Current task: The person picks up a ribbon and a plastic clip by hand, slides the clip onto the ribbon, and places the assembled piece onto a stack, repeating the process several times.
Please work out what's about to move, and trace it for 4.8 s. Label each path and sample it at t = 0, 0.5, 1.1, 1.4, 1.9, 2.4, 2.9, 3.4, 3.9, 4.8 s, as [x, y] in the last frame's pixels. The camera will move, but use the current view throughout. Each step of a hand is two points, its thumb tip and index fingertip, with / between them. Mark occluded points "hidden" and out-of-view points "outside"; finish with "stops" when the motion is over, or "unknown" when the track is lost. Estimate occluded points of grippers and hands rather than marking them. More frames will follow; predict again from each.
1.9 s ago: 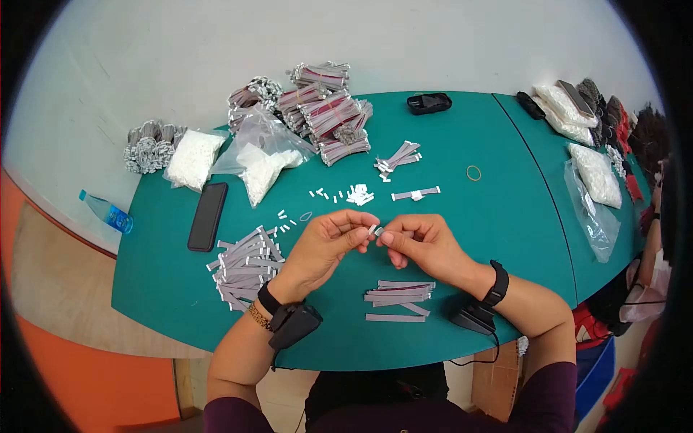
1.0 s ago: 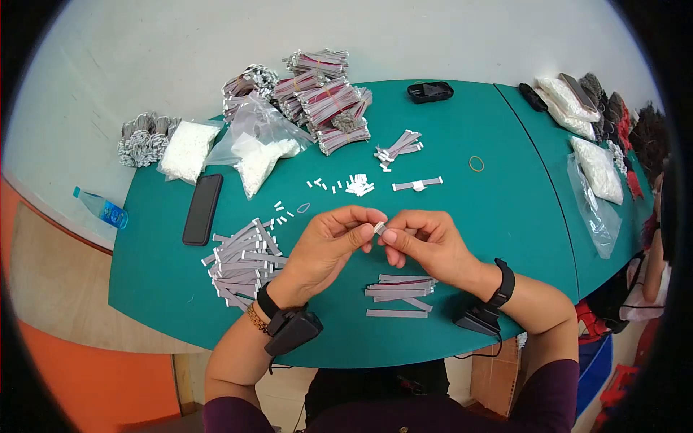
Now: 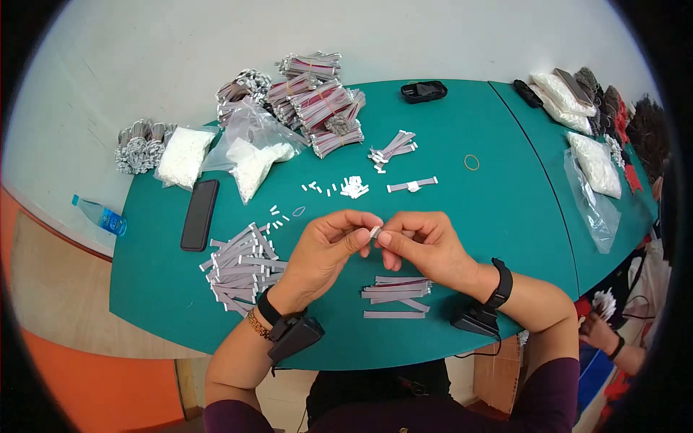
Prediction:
grey ribbon cable: [381, 235] [406, 236] [405, 240] [405, 242] [403, 264] [380, 240] [376, 232] [242, 258] [240, 243] hidden
grey ribbon cable: hidden hidden hidden hidden hidden hidden hidden hidden [380, 279] [399, 229]
left hand: [368, 235]/[376, 224] [370, 238]/[376, 226] [372, 242]/[378, 231] [372, 244]/[380, 231] [366, 233]/[375, 222] [372, 233]/[373, 233] [361, 220]/[362, 221] [220, 251]/[221, 252] [217, 248]/[219, 243] [378, 208]/[378, 208]
right hand: [384, 236]/[382, 248] [386, 239]/[386, 254] [385, 240]/[384, 257] [385, 242]/[384, 259] [381, 237]/[377, 252] [380, 240]/[383, 255] [380, 232]/[382, 251] [390, 293]/[397, 282] [387, 284]/[397, 274] [393, 209]/[388, 227]

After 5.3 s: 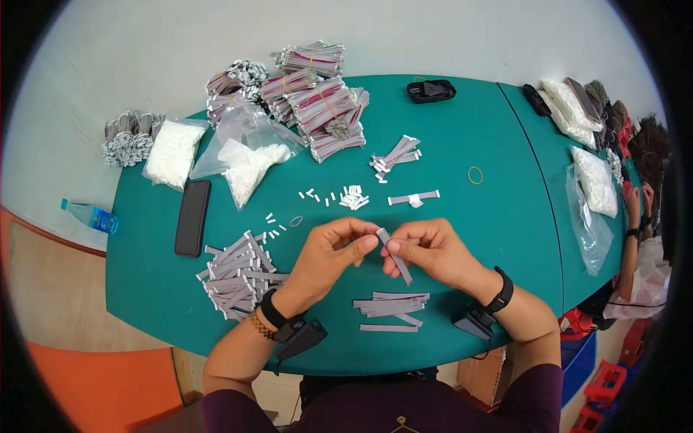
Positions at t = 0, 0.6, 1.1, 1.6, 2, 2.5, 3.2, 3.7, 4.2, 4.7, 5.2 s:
grey ribbon cable: [395, 257] [393, 259] [393, 266] [397, 264] [397, 271] [414, 262] [423, 258] [425, 259] [420, 267] [406, 267] [407, 272]
heap of white plastic clips: [353, 197] [353, 197] [353, 197] [353, 197] [353, 197] [353, 197] [375, 222] stops
left hand: [375, 241]/[379, 235] [378, 244]/[379, 239] [378, 242]/[378, 238] [375, 240]/[381, 240] [378, 246]/[377, 244] [332, 206]/[332, 201] [357, 242]/[372, 222] [367, 254]/[368, 247] [375, 246]/[373, 243] [370, 244]/[378, 234] [365, 240]/[374, 245]
right hand: [392, 244]/[387, 257] [389, 248]/[383, 256] [387, 253]/[381, 261] [388, 247]/[384, 257] [384, 252]/[381, 263] [395, 240]/[391, 250] [403, 229]/[399, 242] [403, 230]/[400, 240] [397, 241]/[395, 252] [390, 252]/[390, 261] [387, 256]/[386, 265]

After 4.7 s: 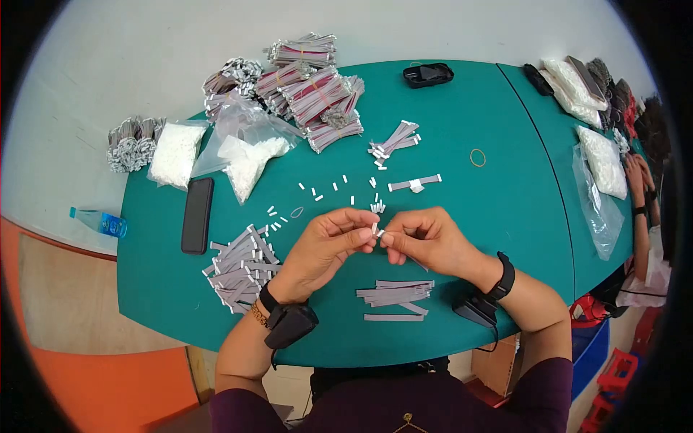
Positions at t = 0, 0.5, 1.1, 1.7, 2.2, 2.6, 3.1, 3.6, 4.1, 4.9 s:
grey ribbon cable: [405, 253] [406, 259] [382, 243] [381, 243] [381, 243] [381, 242] [381, 244] [411, 266] [382, 244] [410, 270]
small white plastic clip: [375, 228] [368, 232] [372, 236] [374, 239] [374, 240] [375, 240] [375, 242] stops
left hand: [367, 231]/[375, 220] [362, 227]/[372, 232] [366, 234]/[375, 230] [367, 234]/[377, 232] stops

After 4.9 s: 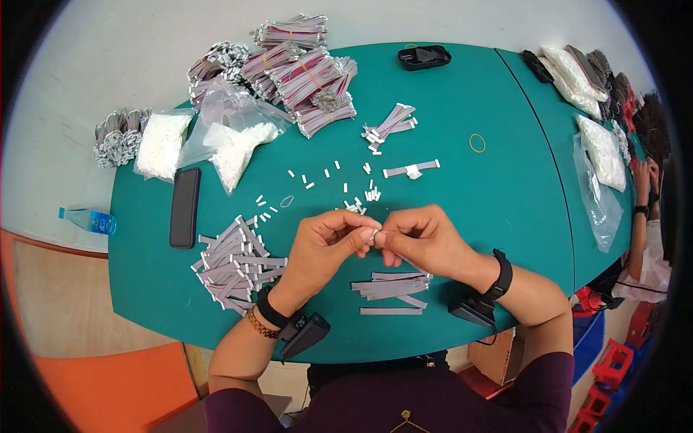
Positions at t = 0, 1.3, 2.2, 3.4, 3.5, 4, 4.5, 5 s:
grey ribbon cable: [409, 263] [380, 232] [381, 234] [410, 258] [410, 259] [401, 237] [385, 216] [407, 196]
small white plastic clip: [372, 237] [374, 230] [373, 232] [371, 234] [371, 235] [372, 242] [351, 215] [394, 233]
left hand: [370, 232]/[376, 227] [368, 234]/[375, 223] [367, 236]/[373, 224] [366, 238]/[372, 223] [366, 239]/[373, 225] [370, 246]/[376, 230] [350, 221]/[353, 206] [368, 240]/[369, 221]
right hand: [381, 238]/[384, 253] [380, 232]/[384, 248] [378, 238]/[384, 249] [381, 238]/[378, 252] [381, 238]/[378, 253] [382, 242]/[380, 258] [385, 223]/[384, 232] [409, 183]/[406, 187]

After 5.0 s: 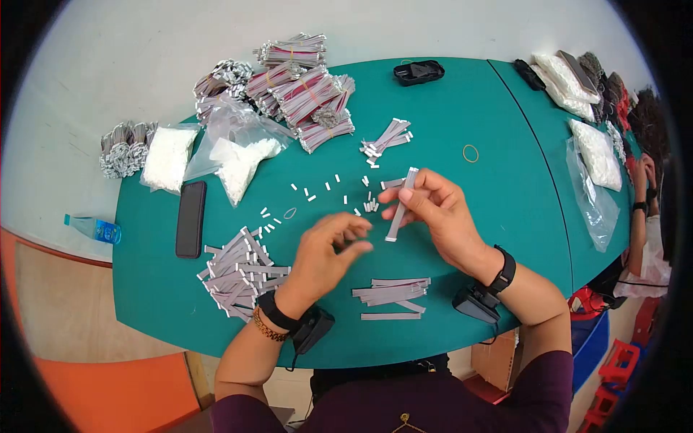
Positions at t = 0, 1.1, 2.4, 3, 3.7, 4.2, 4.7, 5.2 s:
grey ribbon cable: [402, 205] [389, 243] [374, 240] [376, 231] [378, 224] [373, 235] stops
small white plastic clip: [390, 239] [404, 264] hidden hidden hidden hidden hidden hidden
left hand: [367, 247]/[368, 229] [357, 231]/[362, 224] [365, 238]/[367, 234] [359, 236]/[368, 221] [365, 243]/[370, 225] [365, 239]/[367, 231] [357, 237]/[366, 222] [359, 238]/[369, 225]
right hand: [402, 192]/[400, 196] [380, 232]/[375, 241] [375, 244]/[368, 250] [382, 234]/[375, 244] [385, 230]/[378, 238] [379, 238]/[375, 249] [379, 241]/[377, 251] unknown

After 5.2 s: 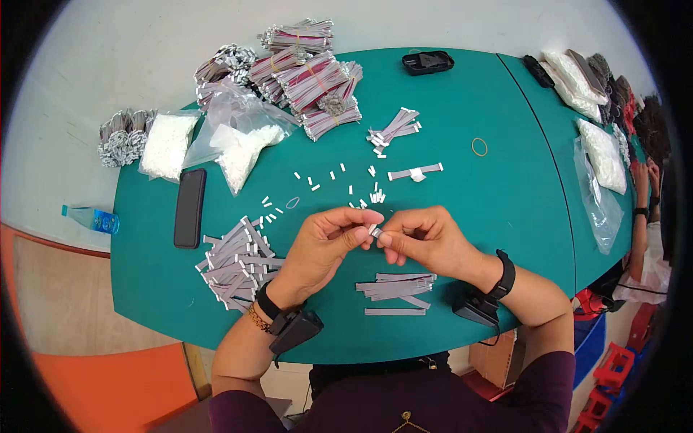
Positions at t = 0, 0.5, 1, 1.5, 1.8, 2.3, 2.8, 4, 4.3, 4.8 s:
grey ribbon cable: [380, 232] [380, 234] [381, 234] [382, 234] [382, 234] [387, 235] [392, 237] [383, 225] [270, 243] [225, 253]
small white plastic clip: hidden hidden hidden hidden hidden hidden hidden [417, 237] [308, 237] hidden
small white plastic clip: [372, 228] [373, 230] [374, 231] [375, 230] [376, 232] [379, 232] [378, 235] [348, 219] [229, 249] hidden
left hand: [366, 231]/[377, 218] [367, 234]/[377, 218] [367, 234]/[377, 219] [369, 234]/[377, 220] [370, 237]/[377, 225] [374, 240]/[380, 225] [371, 241]/[377, 226] [340, 226]/[346, 210] [231, 256]/[227, 242] [201, 275]/[194, 263]

